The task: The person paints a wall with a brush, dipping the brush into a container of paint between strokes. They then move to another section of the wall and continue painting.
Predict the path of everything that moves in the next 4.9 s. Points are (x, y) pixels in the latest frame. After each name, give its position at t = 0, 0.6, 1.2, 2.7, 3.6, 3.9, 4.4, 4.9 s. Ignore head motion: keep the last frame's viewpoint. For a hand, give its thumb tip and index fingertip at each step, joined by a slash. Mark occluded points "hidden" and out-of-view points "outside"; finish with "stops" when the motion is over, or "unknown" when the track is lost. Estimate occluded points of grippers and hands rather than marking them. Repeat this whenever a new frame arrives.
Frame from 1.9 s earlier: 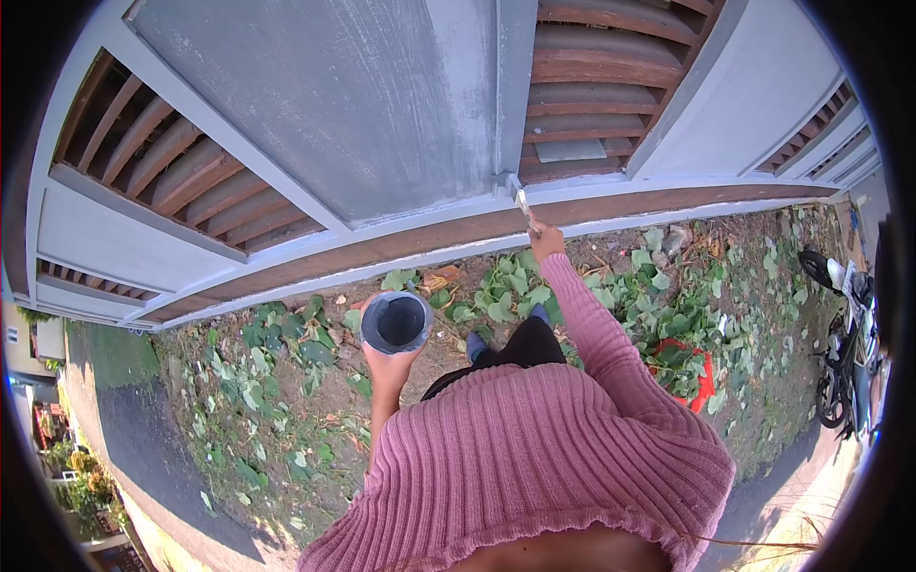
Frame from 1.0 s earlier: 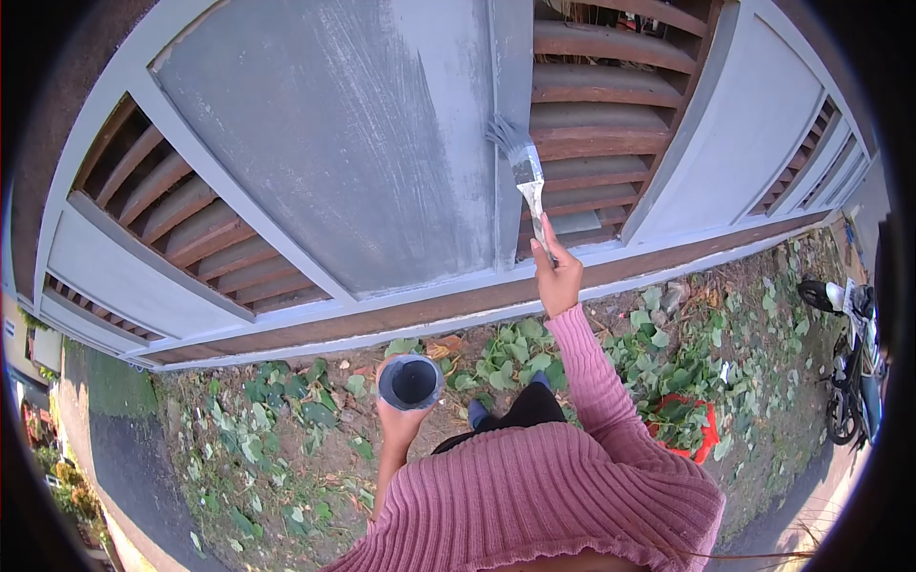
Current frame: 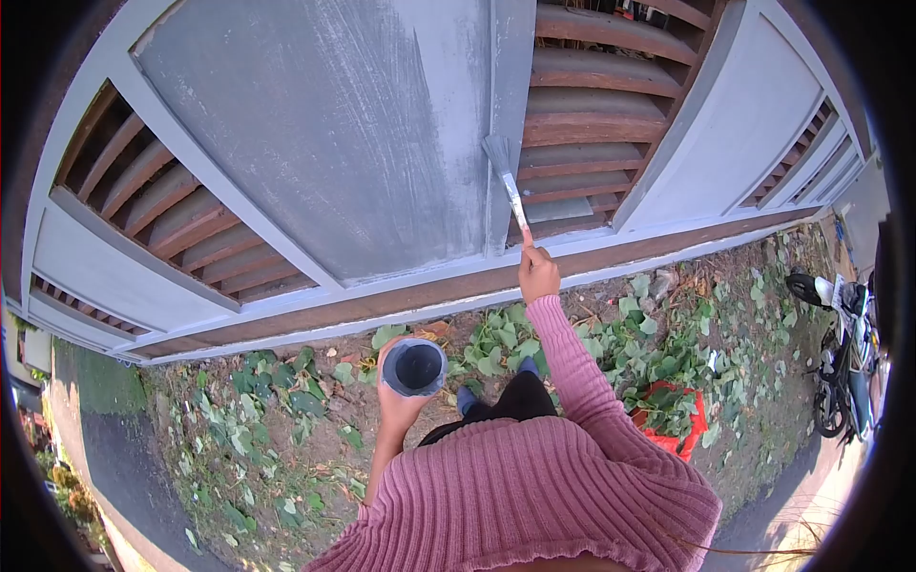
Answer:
paintbrush with pale handle: (512, 193) (508, 294) (542, 313) (600, 385) (455, 367) (458, 422) (488, 475) (506, 571)
gray plastic paint cup: (414, 368) (394, 376) (390, 371) (373, 375) (438, 541) outside outside (822, 472)
left hand: (444, 381)/(410, 343) (424, 385)/(388, 354) (419, 378)/(385, 347) (400, 384)/(364, 354) (461, 522)/(417, 551) (528, 571)/outside outside (810, 475)/(819, 477)
right hand: (526, 252)/(525, 231) (524, 321)/(519, 302) (549, 344)/(557, 326) (583, 385)/(582, 387) (454, 365)/(442, 361) (436, 427)/(423, 429) (492, 493)/(482, 501) (557, 517)/(550, 525)

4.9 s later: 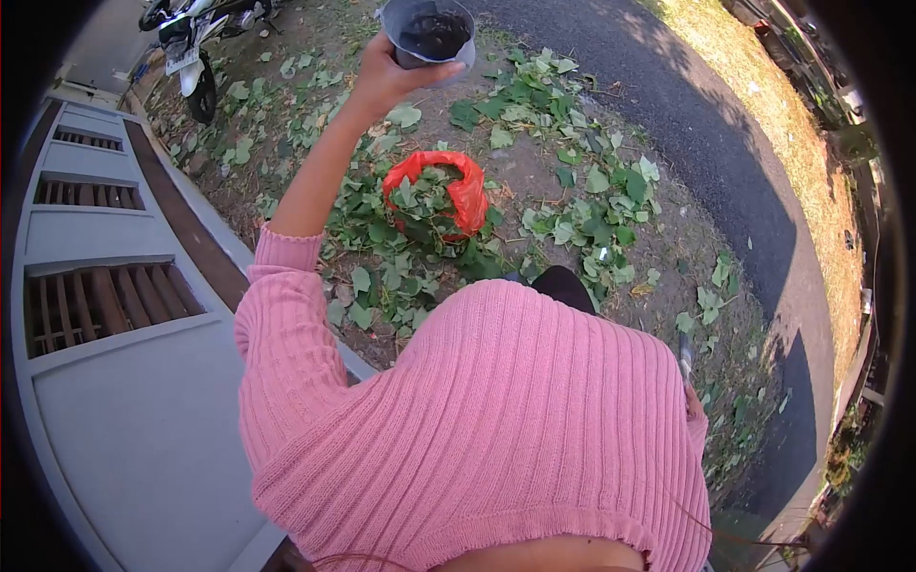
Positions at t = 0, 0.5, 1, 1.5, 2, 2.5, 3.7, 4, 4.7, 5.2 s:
paintbrush with pale handle: (686, 363) (767, 314) (628, 238) (494, 189) (357, 154) (228, 196) (151, 297) (127, 307) (107, 288) (95, 335)
gray plastic paint cup: (428, 33) (310, 92) (211, 82) (217, 130) (168, 178) (132, 254) (164, 314) (130, 321) (118, 372) (124, 372)
left hand: (453, 74)/(440, 33) (336, 101)/(301, 66) (235, 90)/(224, 75) (239, 129)/(220, 116) (183, 171)/(165, 166) (143, 239)/(127, 246) (160, 294)/(162, 328) (130, 315)/(121, 339) (119, 368)/(108, 390) (127, 363)/(112, 385)
right hand: (619, 343)/(626, 333) (599, 300)/(605, 289) (561, 275)/(567, 265) (496, 208)/(499, 199) (366, 166)/(368, 161) (242, 193)/(241, 193) (156, 261)/(154, 275) (134, 270)/(131, 286) (98, 249)/(90, 268) (79, 285)/(78, 311)

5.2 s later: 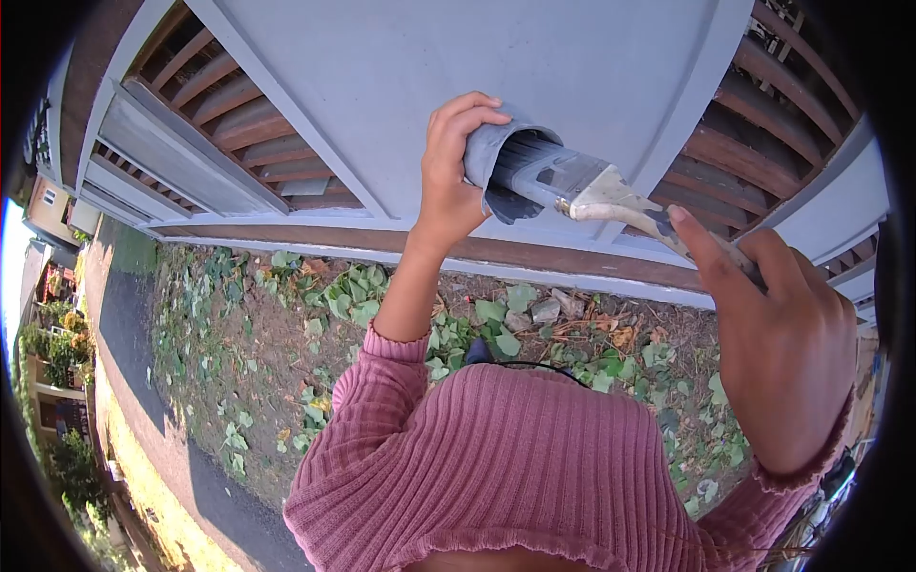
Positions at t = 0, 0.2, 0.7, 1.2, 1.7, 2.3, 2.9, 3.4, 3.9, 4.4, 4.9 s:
paintbrush with pale handle: (601, 193) (587, 176) (531, 182) (463, 177) (409, 172) (363, 174) (371, 187) (310, 194) (335, 188) (417, 184) (525, 200)
gray plastic paint cup: (508, 166) (512, 161) (518, 174) (470, 178) (434, 176) (397, 179) (397, 181) (349, 188) (368, 191) (413, 190) (510, 189)
left hand: (532, 178)/(504, 119) (526, 167)/(504, 117) (524, 192)/(501, 136) (481, 194)/(444, 142) (450, 190)/(407, 143) (423, 188)/(375, 146) (418, 193)/(371, 147) (381, 180)/(317, 154) (392, 185)/(339, 156) (437, 193)/(390, 155) (534, 202)/(500, 149)
right hand: (739, 278)/(701, 212) (714, 256)/(659, 177) (647, 210)/(625, 183) (567, 179)/(538, 157) (533, 158)/(490, 133) (465, 165)/(442, 142) (470, 188)/(435, 161) (402, 203)/(381, 156) (395, 159)/(394, 135) (506, 165)/(518, 175) (640, 234)/(608, 195)

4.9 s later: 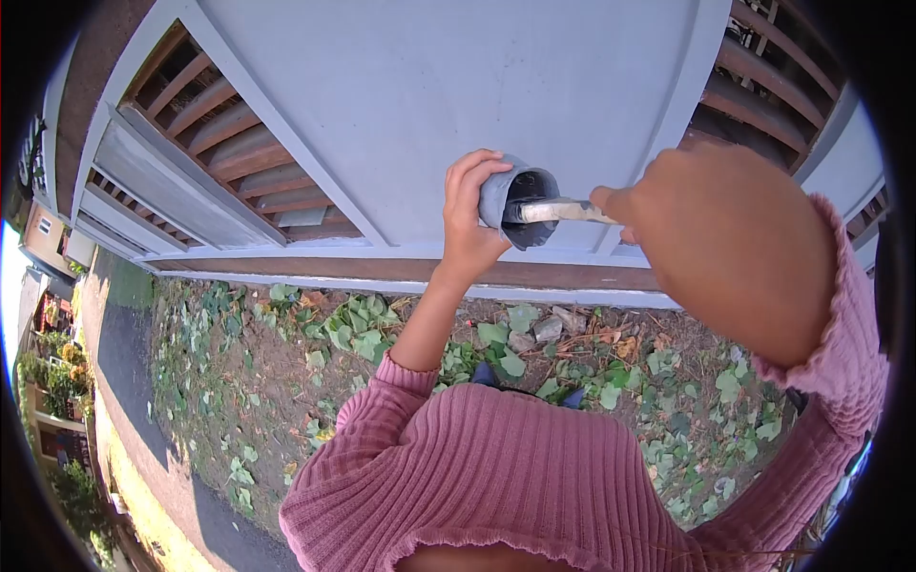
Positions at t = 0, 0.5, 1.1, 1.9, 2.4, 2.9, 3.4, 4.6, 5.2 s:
paintbrush with pale handle: (541, 210) (514, 186) (523, 197) (457, 238) (494, 216) (492, 243) (561, 261) outside (664, 92)
gray plastic paint cup: (518, 204) (493, 195) (469, 212) (467, 233) (433, 231) (450, 240) (436, 227) (449, 267) (458, 268)
left hand: (541, 216)/(507, 165) (519, 197)/(474, 149) (493, 223)/(456, 175) (461, 232)/(451, 199) (452, 231)/(413, 197) (472, 246)/(432, 205) (455, 234)/(419, 197) (469, 281)/(440, 244) (480, 283)/(452, 242)
right hand: (653, 233)/(619, 200) (641, 219)/(610, 171) (625, 173)/(604, 173) (568, 240)/(536, 213) (597, 202)/(577, 199) (594, 241)/(567, 227) (633, 298)/(606, 278) (688, 75)/(705, 40) (656, 164)/(674, 131)

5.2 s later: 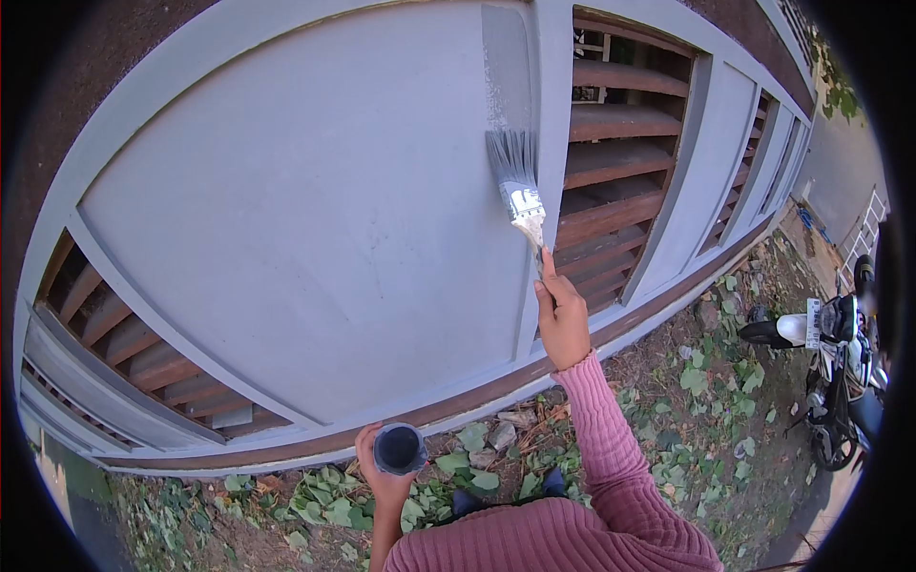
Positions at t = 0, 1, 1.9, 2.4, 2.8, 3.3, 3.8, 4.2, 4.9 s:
paintbrush with pale handle: (527, 212) (516, 387) (537, 299) (548, 221) (564, 113) (525, 233) (513, 330) (512, 379) (524, 430)
gray plastic paint cup: (398, 449) (411, 459) (410, 454) (408, 457) (398, 462) (402, 459) (402, 456) (406, 442) (355, 442)
left hand: (423, 454)/(382, 429) (433, 464)/(395, 438) (432, 458)/(395, 436) (427, 460)/(391, 439) (417, 467)/(380, 445) (422, 462)/(385, 442) (424, 458)/(387, 435) (426, 441)/(394, 419) (360, 410)/(310, 384)
right hand: (541, 286)/(547, 247) (529, 418)/(526, 399) (551, 348)/(555, 317) (559, 292)/(567, 253) (576, 208)/(587, 164) (533, 295)/(538, 282) (522, 375)/(522, 364) (522, 408)/(524, 393) (541, 461)/(534, 451)

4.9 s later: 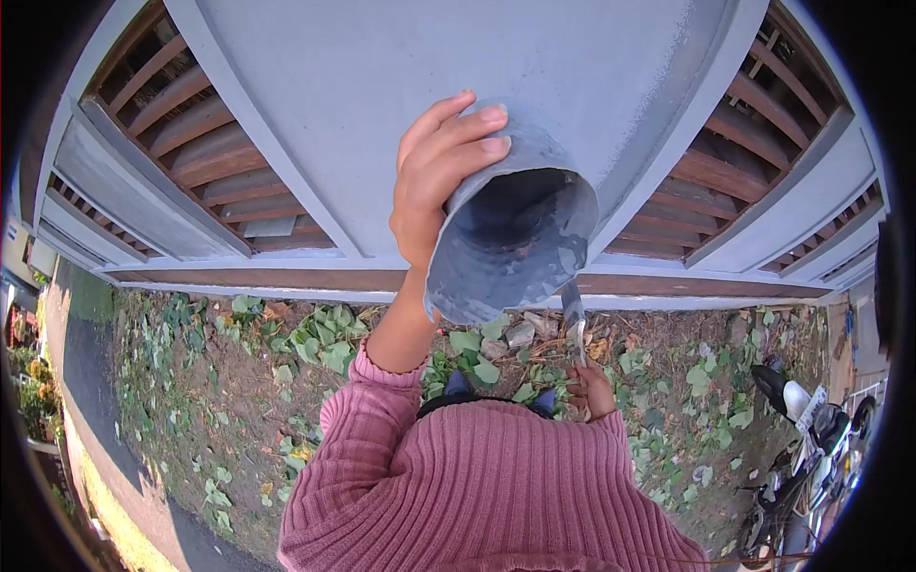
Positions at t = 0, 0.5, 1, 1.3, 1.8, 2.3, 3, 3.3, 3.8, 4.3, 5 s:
paintbrush with pale handle: (575, 327) (584, 278) (684, 300) (627, 309) (645, 239) (614, 203) (542, 223) (564, 248) (605, 242) (598, 262) (669, 278)
gray plastic paint cup: (511, 222) (428, 166) (435, 168) (462, 165) (523, 179) (551, 184) (495, 214) (500, 239) (524, 232) (518, 223) (524, 221)
left hand: (532, 184)/(494, 128) (463, 167)/(400, 88) (465, 158)/(416, 91) (481, 159)/(451, 98) (541, 172)/(529, 112) (555, 175)/(558, 130) (510, 205)/(498, 163) (507, 221)/(506, 190) (535, 225)/(527, 179) (540, 239)/(504, 171) (540, 246)/(521, 182)
right hand: (578, 365)/(575, 353) (582, 353)/(593, 313) (678, 423)/(692, 346) (676, 461)/(690, 380) (745, 421)/(759, 338) (718, 302)/(709, 238) (736, 263)/(709, 208) (747, 283)/(712, 222) (766, 295)/(732, 225) (771, 348)/(730, 269) (789, 338)/(752, 312)

